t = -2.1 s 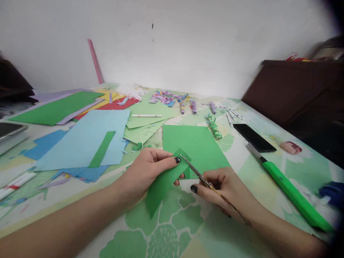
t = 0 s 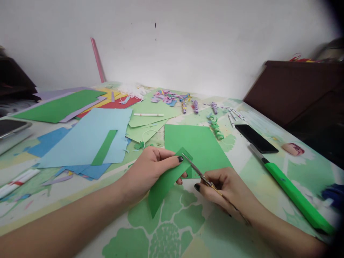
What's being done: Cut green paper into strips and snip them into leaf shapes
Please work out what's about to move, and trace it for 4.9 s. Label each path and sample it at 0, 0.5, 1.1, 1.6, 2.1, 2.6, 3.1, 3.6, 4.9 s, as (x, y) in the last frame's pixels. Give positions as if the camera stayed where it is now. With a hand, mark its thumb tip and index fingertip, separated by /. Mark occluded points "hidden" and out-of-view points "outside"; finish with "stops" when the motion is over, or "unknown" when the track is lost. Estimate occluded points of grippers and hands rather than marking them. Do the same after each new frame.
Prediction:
gold-handled scissors: (213, 186) (213, 185) (213, 185) (213, 187) (212, 187) (214, 182) (219, 174) (221, 172) (212, 188)
wide green paper strip: (166, 180) (166, 180) (166, 180) (166, 180) (166, 180) (165, 179) (174, 192) (173, 187) (171, 180)
left hand: (184, 160)/(187, 173) (183, 158)/(186, 170) (184, 158)/(186, 170) (183, 159)/(187, 170) (185, 160)/(187, 172) (182, 157)/(183, 167) (195, 172)/(190, 186) (191, 169)/(190, 176) (186, 163)/(179, 169)
right hand: (197, 189)/(213, 198) (198, 190)/(207, 201) (198, 189)/(205, 199) (197, 190)/(213, 200) (199, 190)/(212, 200) (199, 183)/(208, 198) (201, 173)/(201, 178) (203, 170)/(207, 179) (194, 189)/(206, 203)

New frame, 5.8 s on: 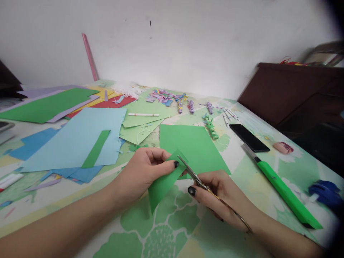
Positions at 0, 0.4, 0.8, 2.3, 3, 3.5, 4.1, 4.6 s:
right hand: (190, 189)/(205, 204) (189, 188)/(207, 203) (188, 187)/(207, 202) (189, 203)/(201, 206) (188, 195)/(205, 205) stops

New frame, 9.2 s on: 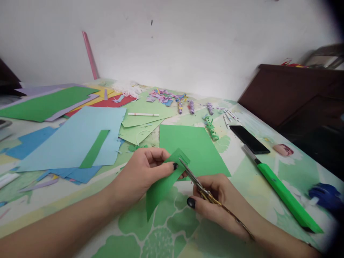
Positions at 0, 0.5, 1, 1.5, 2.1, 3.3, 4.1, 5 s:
gold-handled scissors: (206, 194) (206, 195) (206, 194) (206, 195) (206, 194) (212, 190) (214, 195) (214, 196)
wide green paper strip: (163, 183) (163, 184) (162, 184) (163, 185) (163, 185) (162, 184) (162, 171) (160, 184)
left hand: (178, 165)/(173, 171) (178, 165)/(174, 171) (178, 166)/(174, 172) (179, 166)/(175, 172) (179, 166)/(174, 171) (181, 164)/(178, 168) (180, 154)/(173, 156) (185, 164)/(183, 171)
right hand: (188, 200)/(202, 208) (188, 197)/(203, 210) (188, 196)/(205, 208) (189, 198)/(206, 207) (189, 198)/(207, 208) (196, 197)/(210, 210) (197, 203)/(211, 208) (196, 204)/(208, 216)

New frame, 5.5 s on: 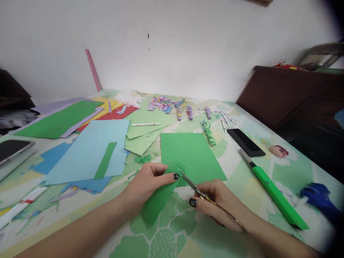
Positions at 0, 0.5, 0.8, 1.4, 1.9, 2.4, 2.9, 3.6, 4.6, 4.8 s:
wide green paper strip: (161, 194) (166, 192) (166, 195) (158, 205) (160, 205) (159, 206) (159, 206) (159, 207) (158, 206) (158, 209)
left hand: (180, 175)/(179, 182) (181, 177)/(180, 185) (181, 177)/(179, 189) (180, 177)/(180, 191) (181, 177)/(179, 191) (181, 178)/(181, 190) (181, 178)/(182, 190) (181, 179)/(181, 191) (181, 180)/(181, 191) (182, 182)/(181, 193)
right hand: (190, 201)/(201, 214) (187, 210)/(198, 212) (186, 212)/(200, 212) (186, 206)/(199, 212) (186, 204)/(200, 214) (186, 201)/(201, 212) (187, 202)/(201, 214) (187, 201)/(204, 211) (187, 204)/(204, 212) (187, 204)/(203, 215)

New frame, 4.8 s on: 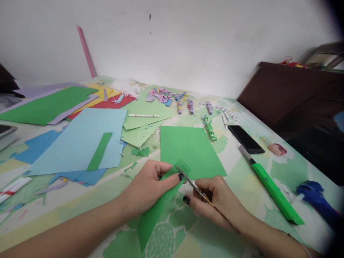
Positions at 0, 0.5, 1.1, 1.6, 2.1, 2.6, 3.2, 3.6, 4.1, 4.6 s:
gold-handled scissors: (205, 198) (205, 198) (205, 197) (205, 197) (206, 195) (212, 176) (212, 178) (208, 191) (206, 196) (206, 196)
wide green paper strip: (158, 204) (158, 205) (160, 202) (161, 202) (161, 201) (164, 200) (171, 197) (167, 185) (167, 191) (167, 192)
left hand: (184, 176)/(182, 188) (183, 177)/(183, 188) (185, 176)/(183, 187) (186, 176)/(184, 187) (185, 172)/(183, 184) (187, 175)/(185, 185) (190, 180)/(187, 187) (180, 166)/(182, 177) (179, 173)/(182, 179) (179, 174)/(180, 183)
right hand: (188, 199)/(204, 210) (189, 197)/(202, 209) (189, 196)/(206, 205) (190, 196)/(204, 208) (189, 202)/(203, 210) (197, 174)/(193, 175) (196, 176)/(199, 187) (191, 195)/(200, 205) (190, 201)/(203, 209) (189, 199)/(199, 210)

